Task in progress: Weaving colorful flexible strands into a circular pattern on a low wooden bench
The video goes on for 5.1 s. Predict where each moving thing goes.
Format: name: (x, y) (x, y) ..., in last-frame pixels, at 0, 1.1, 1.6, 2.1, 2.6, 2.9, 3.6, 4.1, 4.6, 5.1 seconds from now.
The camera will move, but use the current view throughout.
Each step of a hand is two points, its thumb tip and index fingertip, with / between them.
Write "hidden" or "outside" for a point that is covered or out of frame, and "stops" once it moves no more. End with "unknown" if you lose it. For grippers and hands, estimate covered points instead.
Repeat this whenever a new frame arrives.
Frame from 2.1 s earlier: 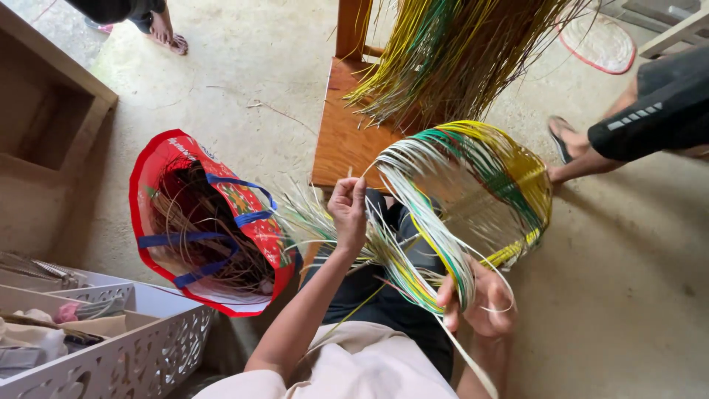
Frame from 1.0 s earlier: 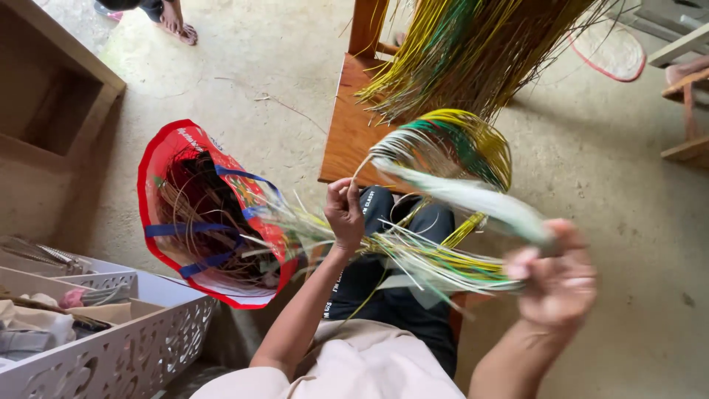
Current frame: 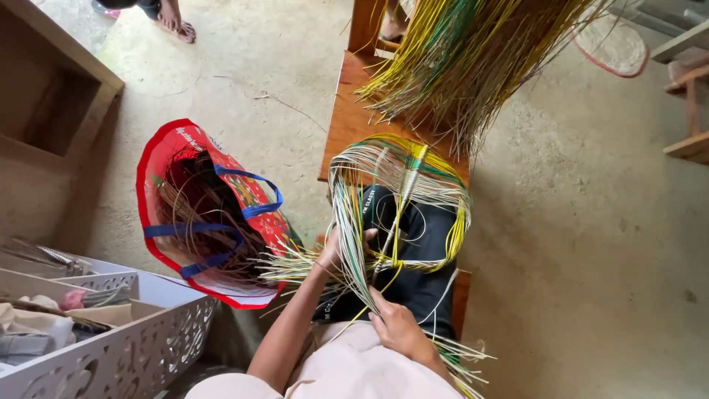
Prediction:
yellow, green and white woven fan: (404, 194) (402, 202) (441, 183) (470, 198) (496, 214) (501, 218) (474, 254) (487, 254) (505, 236) (505, 204)
left hand: (371, 234)/(357, 241) (365, 243)/(350, 241) (366, 238)/(372, 228) (345, 240)/(354, 215) (362, 270)/(354, 205) (385, 219)/(384, 186) (389, 165)/(386, 165) (415, 160)/(410, 163) (397, 187)/(397, 165) (405, 235)/(394, 210)
right hand: (373, 320)/(368, 286) (353, 298)/(353, 275) (402, 214)/(407, 190) (394, 183)/(393, 184) (414, 177)/(413, 181) (414, 179)/(412, 183) (385, 206)/(373, 222) (391, 236)/(355, 235) (405, 219)/(371, 235) (451, 173)/(409, 205)

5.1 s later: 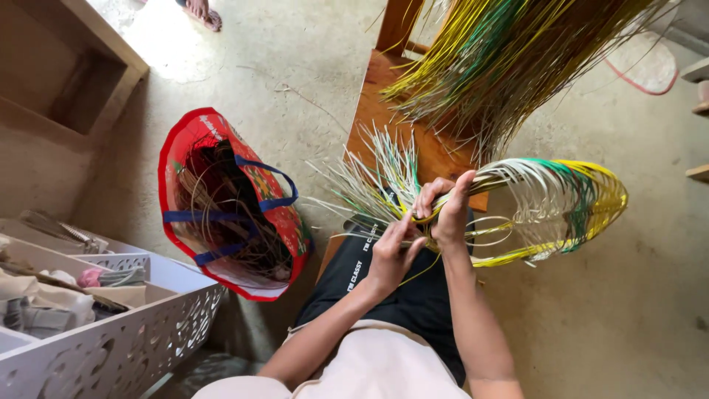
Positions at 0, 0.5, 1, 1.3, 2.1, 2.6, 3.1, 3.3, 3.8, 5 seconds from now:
yellow, green and white woven fan: (532, 214) (543, 220) (518, 229) (513, 234) (501, 211) (440, 143) (398, 112) (380, 109) (439, 105) (421, 95)
left hand: (422, 237)/(413, 210) (424, 212)/(429, 220) (399, 226)/(407, 218) (396, 231)/(403, 221) (409, 270)/(395, 275) (374, 235)/(372, 228) (356, 207)/(347, 201) (351, 195)/(350, 194) (407, 223)/(409, 226) (408, 216)/(400, 200)
right hand: (478, 177)/(430, 207) (490, 177)/(424, 189) (400, 248)/(382, 205) (406, 244)/(379, 206) (392, 225)/(405, 229) (372, 231)/(376, 228) (391, 279)/(402, 275) (409, 297)/(417, 292) (448, 247)/(436, 234) (405, 240)/(415, 224)

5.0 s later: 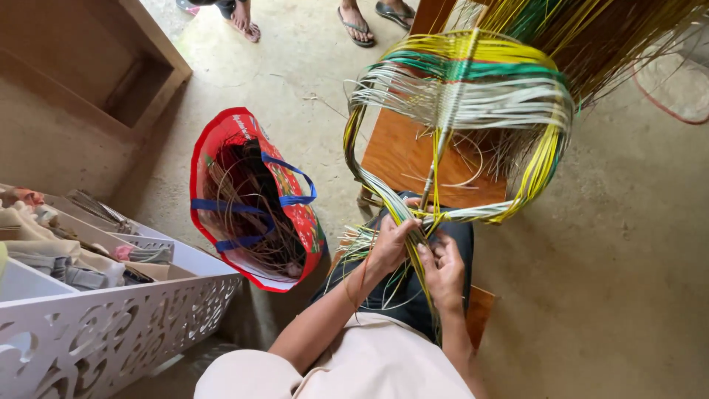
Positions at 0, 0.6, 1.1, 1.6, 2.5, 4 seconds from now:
yellow, green and white woven fan: (452, 111) (470, 109) (461, 104) (468, 114) (518, 178) (506, 164)
left hand: (430, 219)/(424, 204) (437, 228)/(432, 202) (431, 224)/(428, 203) (428, 233)/(423, 217) (395, 246)/(400, 230) (452, 251)/(447, 246)
right hand: (423, 247)/(434, 233) (438, 234)/(444, 233) (467, 235)/(468, 227) (534, 218)/(518, 215) (462, 247)/(463, 250) (482, 248)/(487, 248)

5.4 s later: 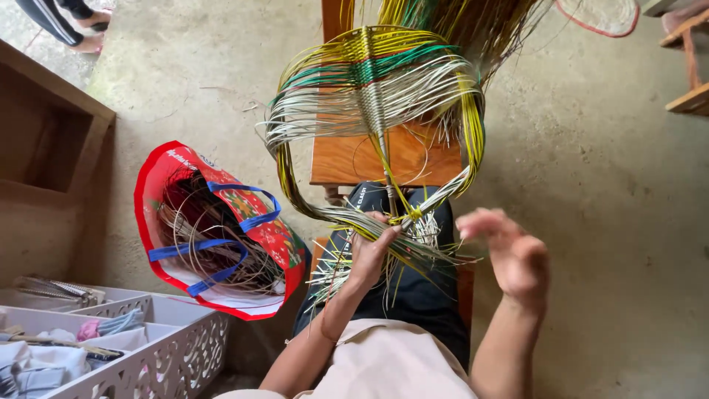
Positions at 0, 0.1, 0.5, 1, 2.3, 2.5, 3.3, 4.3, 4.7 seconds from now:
yellow, green and white woven fan: (374, 111) (375, 111) (362, 113) (366, 115) (291, 118) (293, 117) (341, 115) (363, 128) (382, 131)
left hand: (401, 229)/(386, 221) (400, 231)/(385, 222) (396, 229)/(381, 222) (396, 232)/(381, 226) (356, 210)/(341, 208) (352, 208)/(337, 206) (385, 225)/(372, 221) (393, 240)/(376, 240) (393, 240)/(379, 243)
right hand: (518, 239)/(471, 219) (455, 219)/(444, 213) (420, 221)/(419, 228) (412, 223)/(417, 226) (416, 246)/(415, 249) (445, 267)/(446, 270) (391, 226)/(386, 228) (410, 223)/(408, 230) (417, 232)/(415, 239)

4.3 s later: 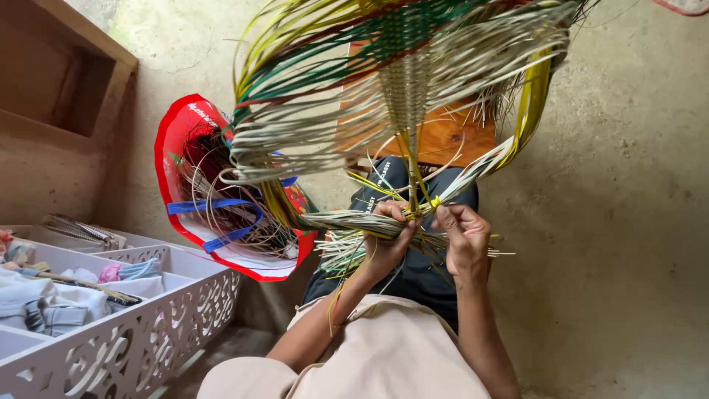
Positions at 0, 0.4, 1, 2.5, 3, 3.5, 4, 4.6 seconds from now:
yellow, green and white woven fan: (404, 100) (423, 106) (469, 100) (460, 78) (440, 63) (433, 72) (432, 67) (443, 74)
left hand: (420, 222)/(402, 221) (419, 223)/(404, 224) (438, 229)/(424, 228) (453, 216)/(431, 205) (441, 205)/(421, 196) (441, 208)/(422, 198) (440, 202)/(421, 195) (442, 215)/(422, 209)
right hand: (440, 207)/(437, 215) (445, 217)/(442, 225) (462, 226)/(454, 237) (492, 233)/(477, 224) (506, 250)/(482, 250) (496, 221)/(485, 218) (481, 200)/(477, 212) (462, 214)/(456, 220)

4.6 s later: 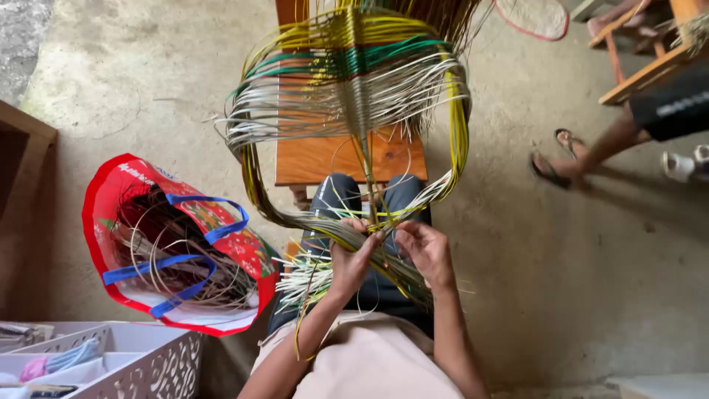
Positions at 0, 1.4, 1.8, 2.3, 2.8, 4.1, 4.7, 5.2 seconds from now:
yellow, green and white woven fan: (357, 111) (341, 108) (355, 111) (316, 109) (259, 117) (396, 144) (412, 160) (429, 221)
left hand: (384, 237)/(366, 235) (373, 231)/(356, 229) (382, 234)/(365, 232) (370, 227)/(352, 226) (332, 219)/(314, 221) (373, 244)/(369, 227) (368, 254)/(376, 242) (342, 259)/(351, 245)
right hand: (402, 232)/(399, 238) (439, 286)/(442, 294) (384, 224)/(389, 217) (376, 236)/(371, 239) (430, 261)/(430, 259) (486, 269)/(485, 264) (392, 237)/(392, 234) (418, 245)/(418, 237)

